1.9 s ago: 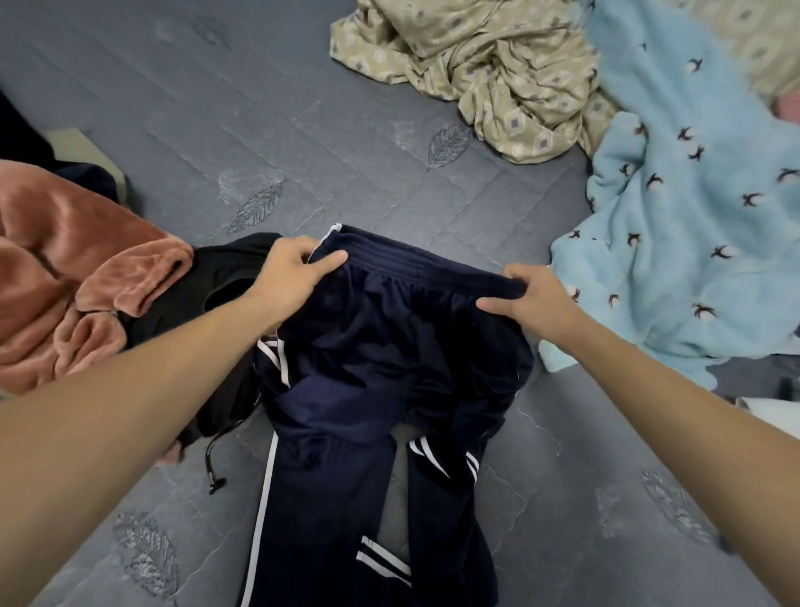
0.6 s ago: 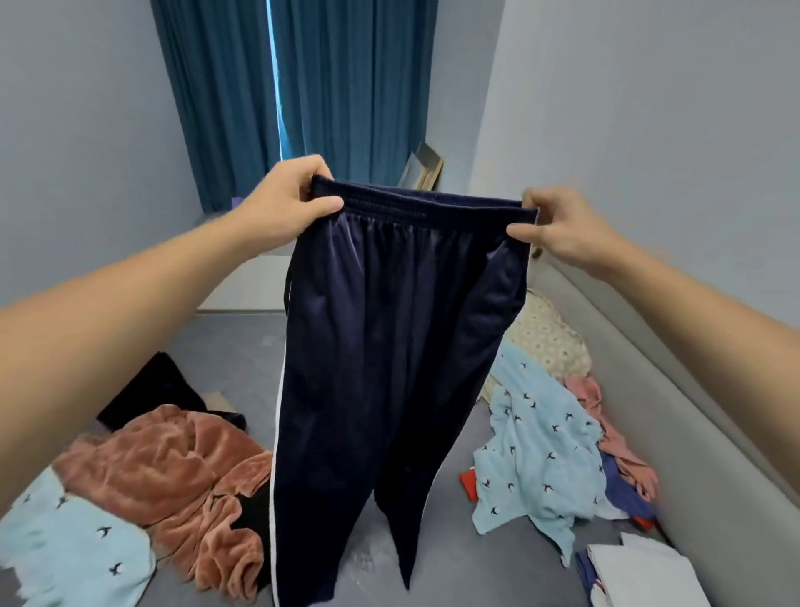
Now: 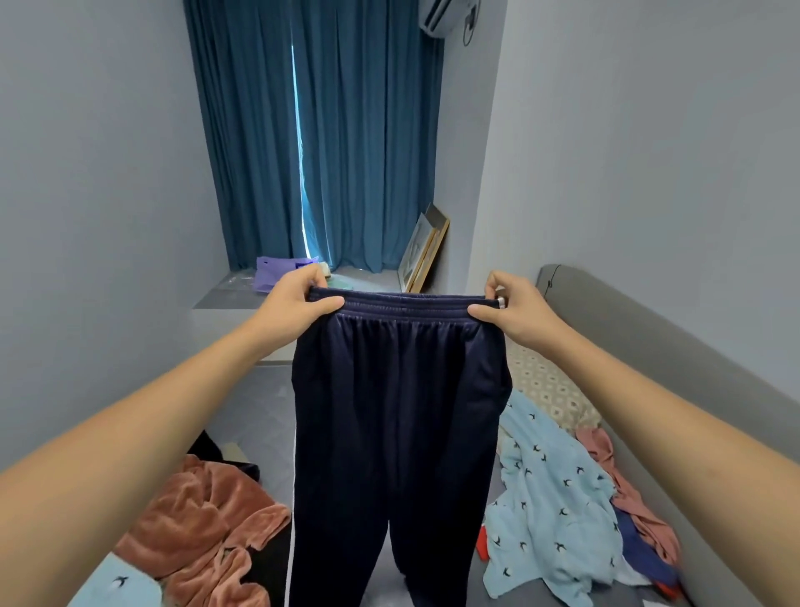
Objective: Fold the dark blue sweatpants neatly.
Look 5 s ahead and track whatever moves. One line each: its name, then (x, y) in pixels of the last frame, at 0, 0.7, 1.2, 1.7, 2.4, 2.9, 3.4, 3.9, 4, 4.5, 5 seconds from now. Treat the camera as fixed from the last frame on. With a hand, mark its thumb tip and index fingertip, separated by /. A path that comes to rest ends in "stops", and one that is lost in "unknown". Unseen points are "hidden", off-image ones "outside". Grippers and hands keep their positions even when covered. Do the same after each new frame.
dark blue sweatpants with white stripes: (394, 444) (377, 433) (387, 411) (382, 405) (411, 484) outside (465, 579) (406, 534) (404, 537) (408, 553) (403, 557)
left hand: (340, 301)/(314, 300) (409, 225)/(400, 249) (370, 248)/(361, 252) (350, 224)/(350, 230) (342, 255)/(341, 250) (429, 361)/(376, 373) (415, 367)/(410, 379) (388, 434)/(387, 436) (386, 445)/(384, 446) (397, 487)/(391, 471) (398, 487)/(393, 471)
right hand: (468, 307)/(490, 307) (417, 233)/(411, 245) (419, 273)/(415, 269) (417, 238)/(437, 216) (438, 258)/(434, 239) (549, 358)/(534, 326) (480, 367)/(475, 352) (420, 432)/(418, 429) (415, 444)/(413, 440) (410, 486)/(410, 471) (403, 491)/(405, 473)

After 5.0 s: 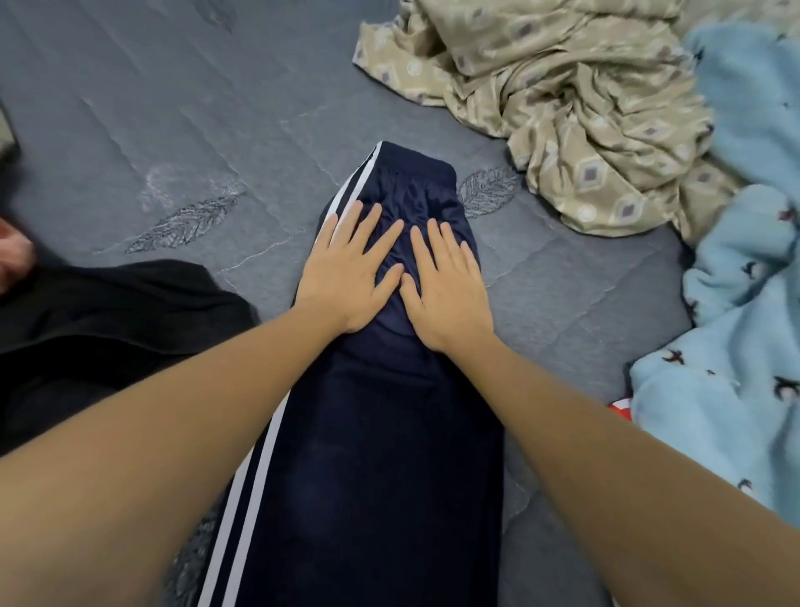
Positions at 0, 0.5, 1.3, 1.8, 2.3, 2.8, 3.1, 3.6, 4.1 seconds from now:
dark blue sweatpants with white stripes: (381, 419) (373, 521) outside outside hidden hidden hidden outside outside
left hand: (398, 263)/(393, 219) (348, 519)/(343, 443) outside outside unknown
right hand: (408, 273)/(423, 231) (404, 525)/(424, 450) outside outside unknown

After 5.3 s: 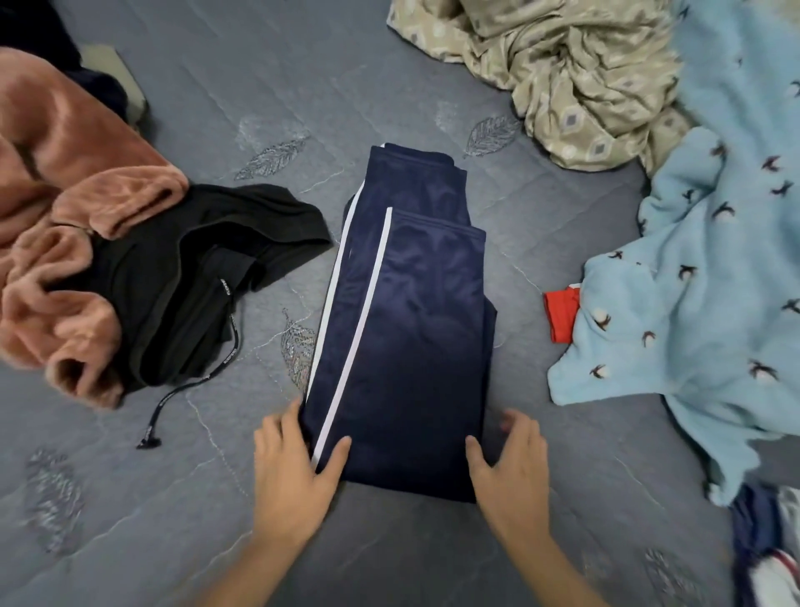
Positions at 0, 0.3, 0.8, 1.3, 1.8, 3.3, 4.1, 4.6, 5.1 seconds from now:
dark blue sweatpants with white stripes: (402, 332) (406, 323) (400, 415) (397, 427) (395, 419) (394, 432) (399, 348) (396, 353) (402, 369)
left hand: (345, 443)/(305, 399) (348, 454)/(331, 441) outside (390, 382)/(367, 359) (370, 262)/(362, 276) outside (357, 321)/(320, 275) (354, 340)/(314, 314) (374, 341)/(368, 329)
right hand: (469, 439)/(501, 413) (453, 461)/(459, 461) outside/(462, 603) (457, 401)/(486, 376) (449, 277)/(459, 283) outside/(480, 582) (451, 329)/(474, 287) (445, 359)/(480, 327) (447, 365)/(458, 340)

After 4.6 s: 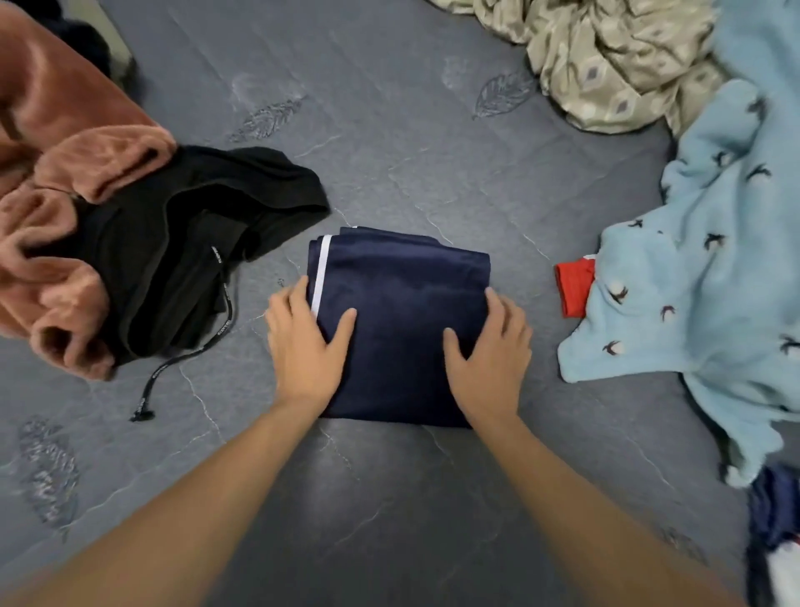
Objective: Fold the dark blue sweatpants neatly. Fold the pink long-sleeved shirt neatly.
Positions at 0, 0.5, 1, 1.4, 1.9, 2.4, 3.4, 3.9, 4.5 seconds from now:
dark blue sweatpants with white stripes: (398, 328) (405, 348) (767, 470) outside outside outside stops
left hand: (352, 310)/(310, 284) (371, 310)/(365, 298) outside outside outside outside outside outside unknown
right hand: (448, 332)/(485, 298) (449, 337)/(462, 311) outside outside outside outside outside outside unknown

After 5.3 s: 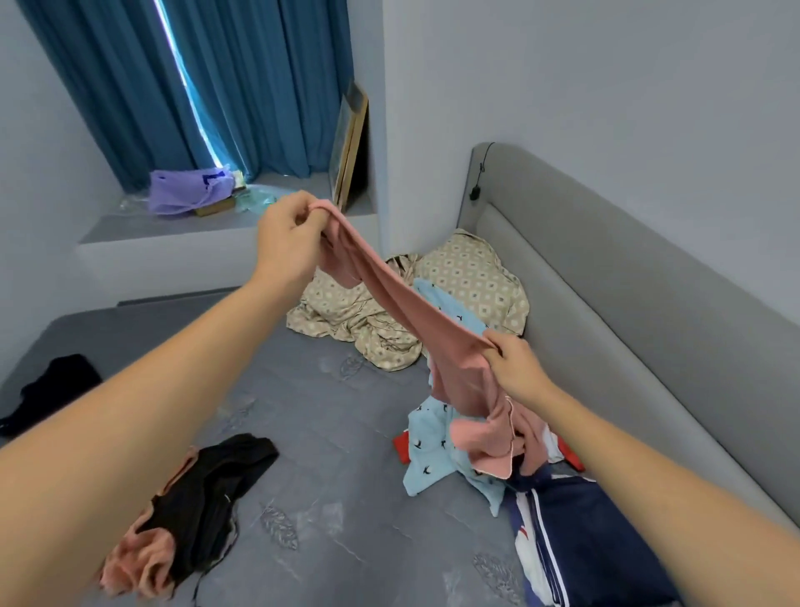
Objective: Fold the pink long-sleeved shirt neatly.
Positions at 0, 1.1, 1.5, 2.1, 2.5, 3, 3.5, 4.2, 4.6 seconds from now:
pink long-sleeved shirt: (462, 369) (182, 464) (217, 495) (230, 516) (227, 518) (222, 502) (218, 508) (196, 434) (133, 308)
left hand: (319, 218)/(322, 230) (105, 366)/(108, 357) (201, 450)/(196, 453) (173, 477)/(173, 484) (234, 479)/(232, 468) (201, 458)/(193, 474) (180, 457)/(177, 472) (136, 384)/(137, 386) (9, 237)/(18, 243)
right hand: (488, 351)/(493, 360) (171, 370)/(180, 383) (213, 439)/(221, 445) (263, 478)/(266, 481) (232, 476)/(230, 468) (250, 449)/(253, 442) (246, 483)/(263, 477) (252, 363)/(256, 376) (197, 198)/(201, 218)

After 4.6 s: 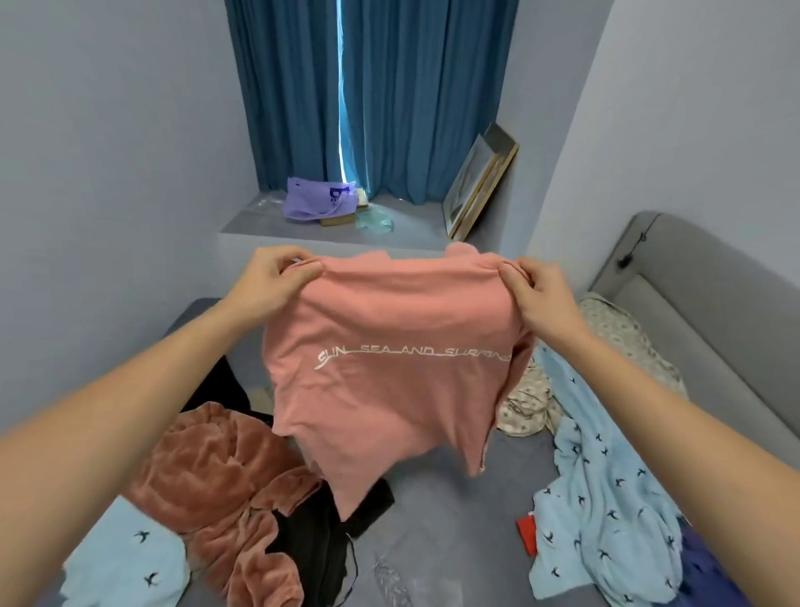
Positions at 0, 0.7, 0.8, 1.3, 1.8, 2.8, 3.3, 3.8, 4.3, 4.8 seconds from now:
pink long-sleeved shirt: (394, 357) (415, 392) (418, 413) (423, 414) (426, 389) (434, 388) (456, 514) outside outside (406, 582)
left hand: (319, 268)/(320, 275) (326, 270)/(331, 283) (354, 277)/(361, 285) (426, 334)/(431, 313) (437, 307)/(440, 293) (398, 300)/(409, 299) (363, 332)/(380, 357) outside (364, 557)/(346, 580) (375, 471)/(359, 490)
right hand: (502, 264)/(505, 286) (493, 278)/(503, 309) (481, 286)/(486, 316) (454, 302)/(447, 309) (448, 312)/(436, 296) (511, 280)/(508, 301) (565, 400)/(515, 356) outside (516, 583)/outside (434, 479)/(446, 488)

